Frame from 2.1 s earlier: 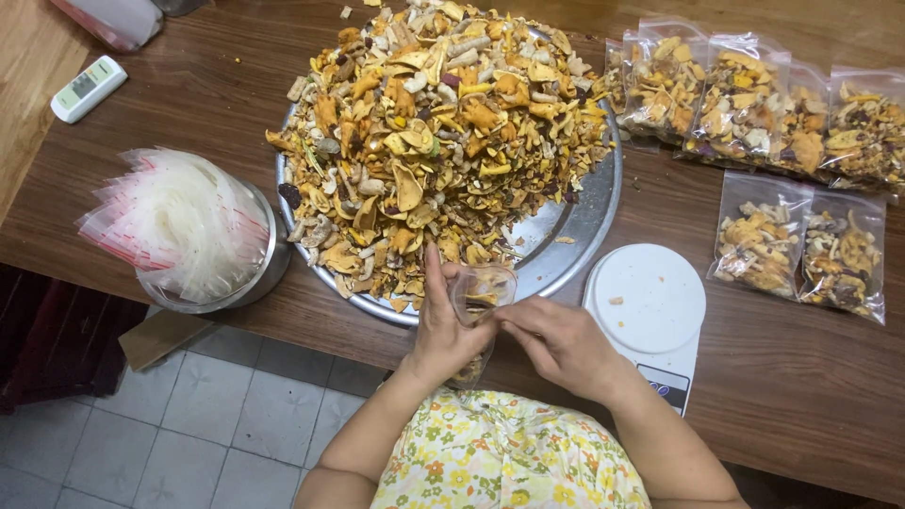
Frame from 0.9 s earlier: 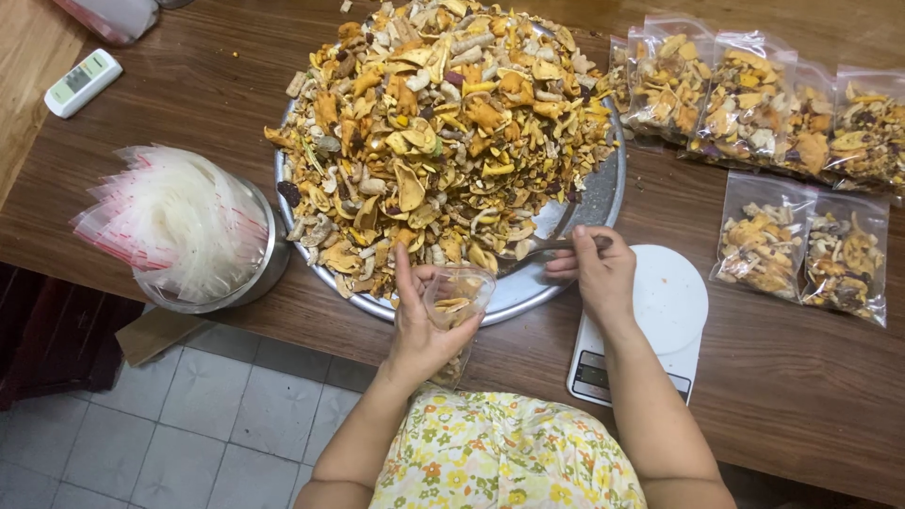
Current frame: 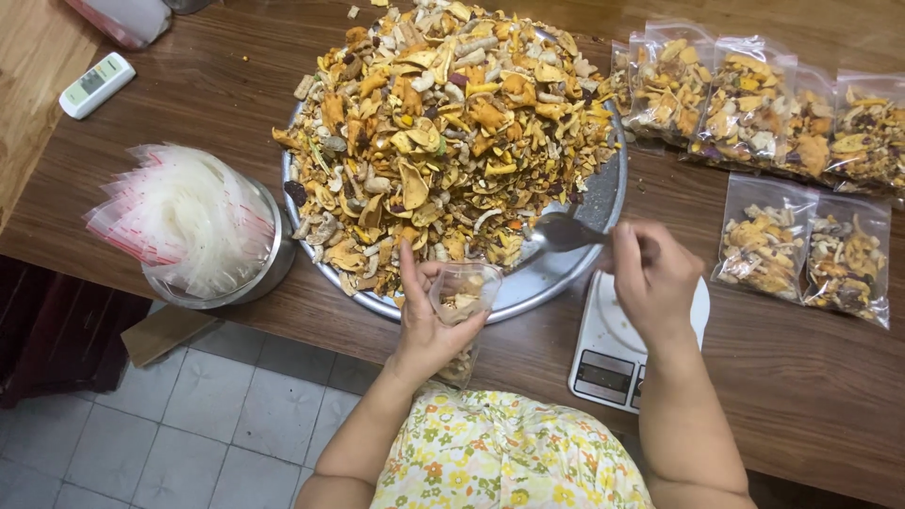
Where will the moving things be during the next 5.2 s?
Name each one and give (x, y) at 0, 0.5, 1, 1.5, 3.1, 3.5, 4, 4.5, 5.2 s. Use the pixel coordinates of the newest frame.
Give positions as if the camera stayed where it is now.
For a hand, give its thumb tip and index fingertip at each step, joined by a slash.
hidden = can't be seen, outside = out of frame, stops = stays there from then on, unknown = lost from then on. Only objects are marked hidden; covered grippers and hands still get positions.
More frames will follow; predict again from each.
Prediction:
metal spoon: (591, 236) (556, 244) (532, 254) (564, 249) (563, 213) stops
clear zip bag of dried fruit chips: (460, 325) (461, 325) (462, 324) (466, 324) (475, 332) (564, 314) (649, 290) (644, 294) (620, 319)
left hand: (484, 311)/(399, 239) (486, 314)/(403, 242) (485, 315)/(406, 245) (491, 316)/(411, 246) (495, 327)/(416, 250) (585, 335)/(521, 239) (576, 324)/(534, 222) (537, 315)/(506, 234) (563, 339)/(551, 252)
right hand: (622, 223)/(610, 233) (570, 224)/(566, 239) (556, 225)/(552, 238) (600, 230)/(590, 242) outside (594, 320)/(598, 267) (740, 288)/(743, 282) (757, 309)/(735, 303) (668, 339)/(661, 336)

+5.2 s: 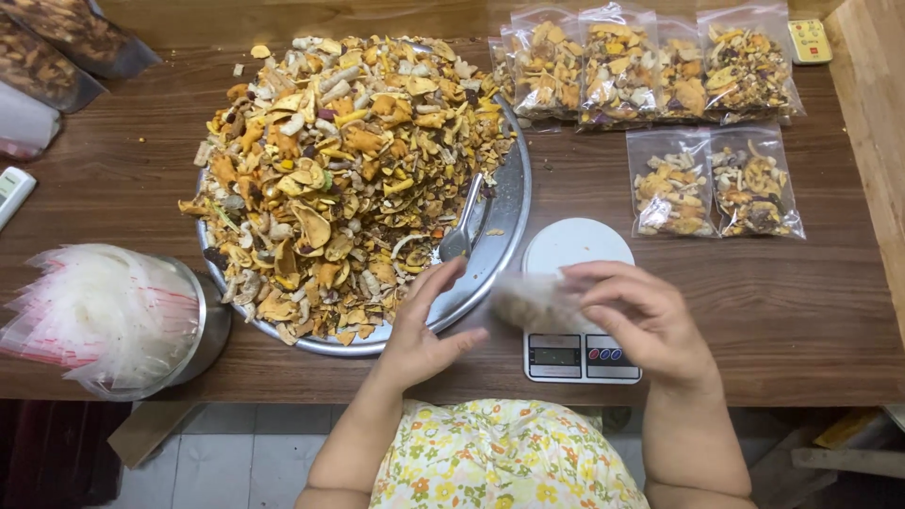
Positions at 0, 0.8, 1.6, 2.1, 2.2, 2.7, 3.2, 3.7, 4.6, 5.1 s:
clear zip bag of dried fruit chips: (537, 303) (491, 333) (465, 293) (475, 287) (467, 289) (479, 314) (552, 241) (609, 165) stops
left hand: (492, 336)/(461, 256) (458, 291)/(473, 285) (407, 264)/(435, 249) (406, 275)/(429, 252) (404, 274)/(426, 250) (427, 286)/(454, 273) (437, 268)/(461, 250) (423, 266)/(453, 258) (453, 288)/(470, 279) (496, 317)/(499, 290)
right hand: (586, 310)/(576, 309) (534, 270)/(531, 248) (507, 311)/(501, 278) (503, 302)/(508, 279) (497, 318)/(513, 272) (477, 327)/(498, 243) (579, 194)/(581, 205) (625, 138)/(630, 141) (549, 249)/(554, 217) (609, 270)/(644, 286)

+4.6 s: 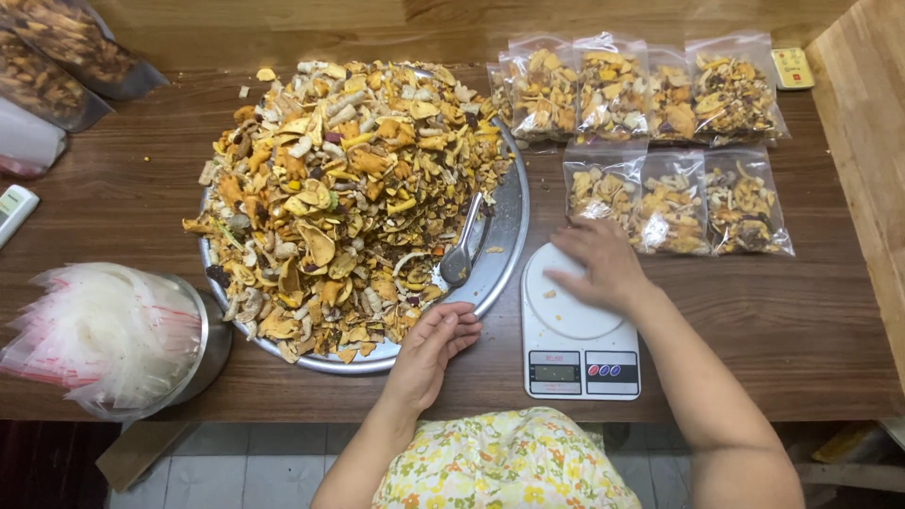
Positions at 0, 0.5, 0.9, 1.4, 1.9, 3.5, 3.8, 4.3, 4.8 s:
clear zip bag of dried fruit chips: (601, 191) (601, 191) (595, 200) (579, 207) (580, 207) (587, 221) stops
white digital kitchen scale: (580, 321) (564, 334) (558, 334) (572, 344) stops
left hand: (452, 314)/(469, 305) (495, 344)/(499, 316) (508, 371)/(510, 332) (522, 389)/(528, 348) (519, 382)/(523, 344) (511, 395)/(512, 348) (382, 362)/(387, 355) (74, 376)/(80, 373) (126, 353)/(130, 356)
right hand: (547, 274)/(551, 242) (606, 295)/(640, 310) (571, 211)/(587, 176) (545, 205)/(561, 174) (565, 188)/(583, 160) (676, 475)/(694, 486) (544, 431)/(570, 444) (473, 397)/(458, 369) (466, 409)/(451, 383)

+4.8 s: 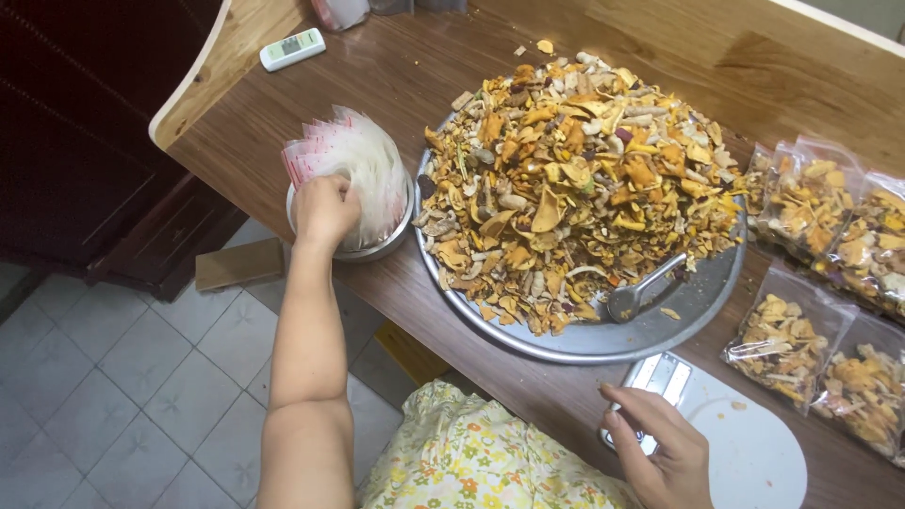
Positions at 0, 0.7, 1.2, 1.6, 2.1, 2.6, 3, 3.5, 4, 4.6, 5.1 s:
clear zip bag: hidden (344, 153) (583, 374) (536, 341) (535, 348) (499, 345) (508, 348) (533, 360) (575, 376) (557, 370) (564, 370)
left hand: (350, 195)/(347, 198) (315, 172)/(320, 175) (547, 327)/(547, 328) (511, 303)/(505, 279) (531, 333)/(533, 346) (540, 346)/(522, 365) (555, 354)/(535, 376) (534, 373)/(524, 386) (590, 443)/(599, 338) (560, 389)/(559, 306) (566, 391)/(568, 307)
right hand: (609, 424)/(606, 393) (620, 439)/(618, 407) (648, 362)/(615, 332) (590, 339)/(595, 322) (537, 368)/(548, 342) (564, 364)/(561, 350) (542, 377)/(540, 367) (563, 366)/(560, 334) (573, 368)/(576, 372) (662, 289)/(694, 273) (653, 277)/(675, 263)

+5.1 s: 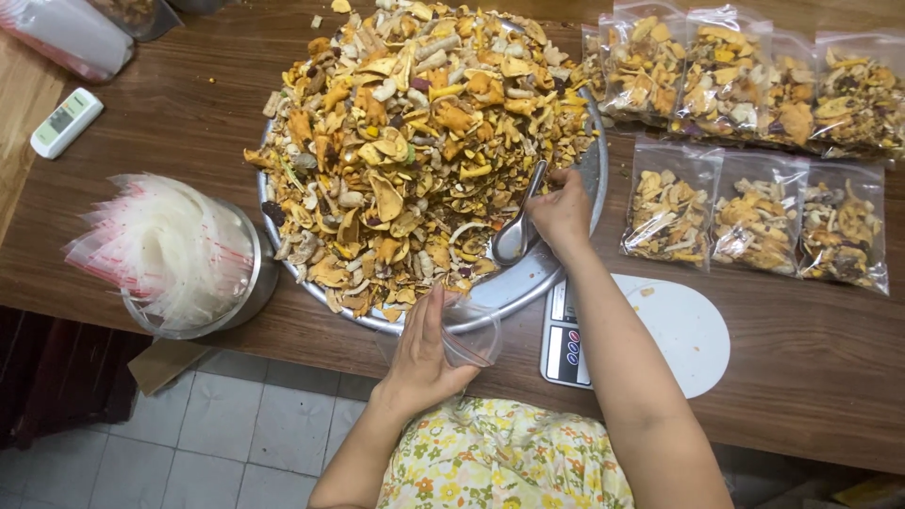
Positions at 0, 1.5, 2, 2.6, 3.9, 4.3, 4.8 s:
metal spoon: (525, 212) (499, 255) (515, 254) (523, 263) (516, 229) (477, 282) (527, 264)
clear zip bag: (465, 344) (434, 338) (448, 331) (442, 331) (454, 331) (454, 321) (420, 339)
left hand: (482, 357)/(438, 285) (451, 342)/(397, 267) (469, 324)/(405, 253) (463, 325)/(386, 266) (470, 331)/(409, 258) (477, 315)/(403, 253) (451, 332)/(355, 273)
right hand: (537, 204)/(552, 181) (519, 231)/(522, 224) (534, 234)/(535, 224) (555, 249)/(545, 229) (550, 195)/(546, 187) (492, 272)/(478, 257) (547, 220)/(538, 213)

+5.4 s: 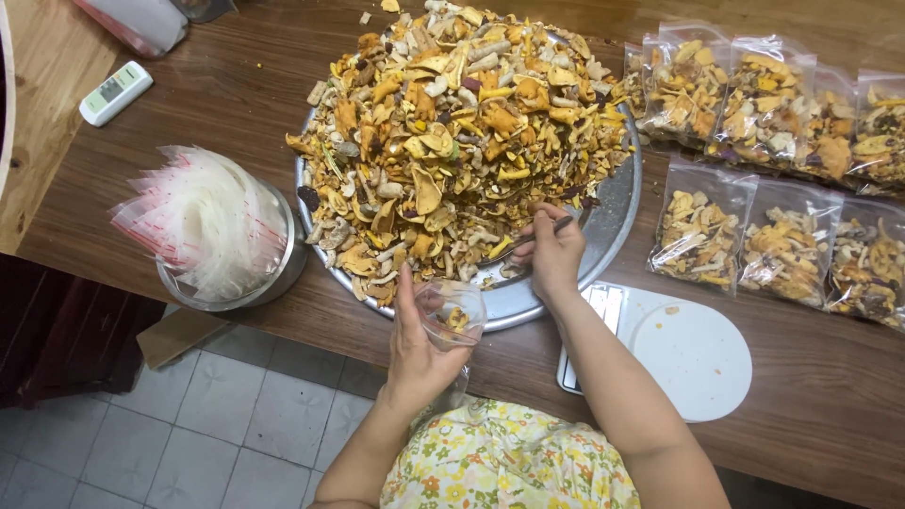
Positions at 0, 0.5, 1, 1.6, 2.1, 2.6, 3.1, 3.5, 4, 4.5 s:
metal spoon: (518, 242) (537, 232) (507, 289) (530, 258) (520, 243) (546, 239) (479, 297) (594, 247) (553, 233) (547, 226)
clear zip bag: (448, 335) (457, 329) (466, 323) (447, 331) (452, 331) (462, 328) (462, 320) (459, 330) stops
left hand: (472, 334)/(398, 263) (478, 330)/(413, 256) (486, 319)/(416, 252) (477, 327)/(398, 264) (477, 333)/(404, 266) (484, 325)/(419, 255) (489, 318)/(414, 256) (485, 327)/(410, 263) stops
right hand: (543, 210)/(539, 205) (571, 201)/(566, 191) (519, 280)/(509, 264) (550, 226)/(542, 221) (557, 216)/(551, 207) (586, 212)/(578, 201) (501, 313)/(479, 299) (616, 212)/(607, 203) (578, 191)/(570, 186) (583, 192)/(571, 189)

